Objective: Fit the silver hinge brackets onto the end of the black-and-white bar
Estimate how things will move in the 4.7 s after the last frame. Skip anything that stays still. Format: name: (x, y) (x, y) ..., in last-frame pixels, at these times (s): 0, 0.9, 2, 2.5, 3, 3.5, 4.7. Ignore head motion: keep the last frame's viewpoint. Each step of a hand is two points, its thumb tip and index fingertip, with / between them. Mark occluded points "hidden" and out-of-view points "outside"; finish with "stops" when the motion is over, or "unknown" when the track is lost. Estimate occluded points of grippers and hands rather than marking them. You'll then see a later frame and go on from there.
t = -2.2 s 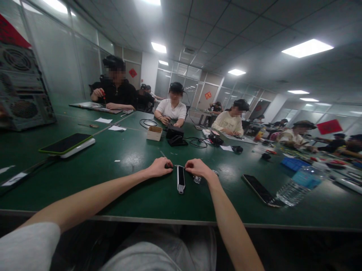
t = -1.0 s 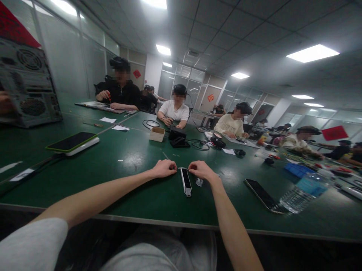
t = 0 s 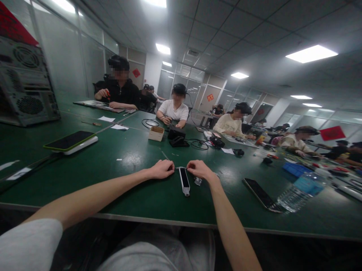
right hand: (189, 169)/(187, 170) (188, 172)/(189, 172) (185, 172)/(185, 172) (184, 172)/(184, 173) (183, 172)/(183, 173) (183, 172)/(182, 172) (214, 173)/(212, 171)

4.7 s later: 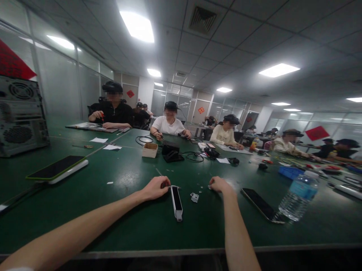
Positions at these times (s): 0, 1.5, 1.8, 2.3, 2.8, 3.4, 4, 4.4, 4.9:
silver hinge bracket: (210, 187) (167, 178) (166, 179) (166, 185) (167, 186) stops
left hand: (169, 188)/(170, 187) (168, 175)/(167, 178) (167, 179)/(168, 175) (165, 182)/(167, 184) (166, 183)/(168, 185) stops
right hand: (212, 187)/(210, 185) (173, 180)/(168, 180) (171, 181)/(168, 180) (187, 187)/(185, 188) (184, 189)/(183, 189) stops

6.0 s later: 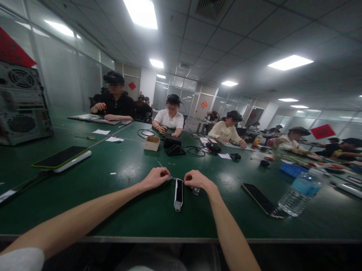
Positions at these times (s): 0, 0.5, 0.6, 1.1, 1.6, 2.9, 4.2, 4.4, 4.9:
silver hinge bracket: (196, 191) (196, 191) (196, 191) (196, 191) (196, 191) (188, 185) stops
right hand: (185, 183)/(185, 184) (186, 183)/(185, 184) (186, 183)/(185, 184) (185, 182)/(184, 184) (190, 175)/(192, 178) (185, 178)/(184, 178) (186, 181)/(182, 180) (184, 181)/(180, 180) (185, 183)/(184, 182)

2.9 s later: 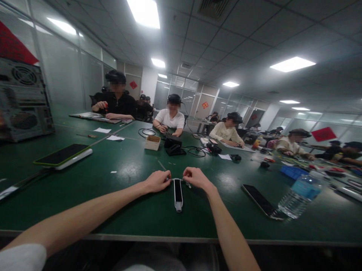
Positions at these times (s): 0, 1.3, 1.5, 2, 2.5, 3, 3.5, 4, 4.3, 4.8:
right hand: (185, 178)/(184, 178) (186, 181)/(182, 180) (184, 181)/(180, 180) (185, 183)/(184, 182) (184, 181)/(182, 181) (185, 174)/(185, 176) (193, 186)/(192, 185) (195, 182)/(191, 180) (190, 177)/(186, 176) (187, 181)/(182, 179)

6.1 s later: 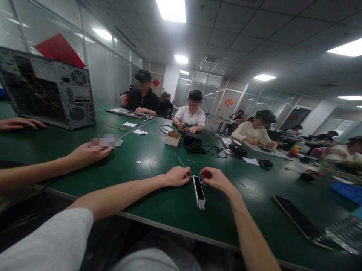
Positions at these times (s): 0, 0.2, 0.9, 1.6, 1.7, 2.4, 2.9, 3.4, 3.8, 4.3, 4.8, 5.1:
right hand: (206, 180)/(200, 177) (205, 179)/(200, 177) (207, 180)/(201, 177) (206, 179)/(201, 177) (206, 179)/(201, 177) (204, 179)/(200, 177) (203, 179)/(201, 177) (227, 180)/(225, 177) (223, 182)/(223, 181) (226, 184)/(222, 182) (225, 185)/(223, 183) (225, 185)/(223, 186)

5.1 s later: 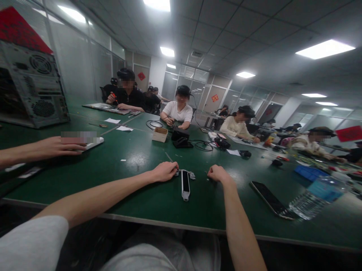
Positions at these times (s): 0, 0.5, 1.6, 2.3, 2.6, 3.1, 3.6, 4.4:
right hand: (210, 177)/(209, 177) (210, 164)/(211, 165) (193, 175)/(191, 174) stops

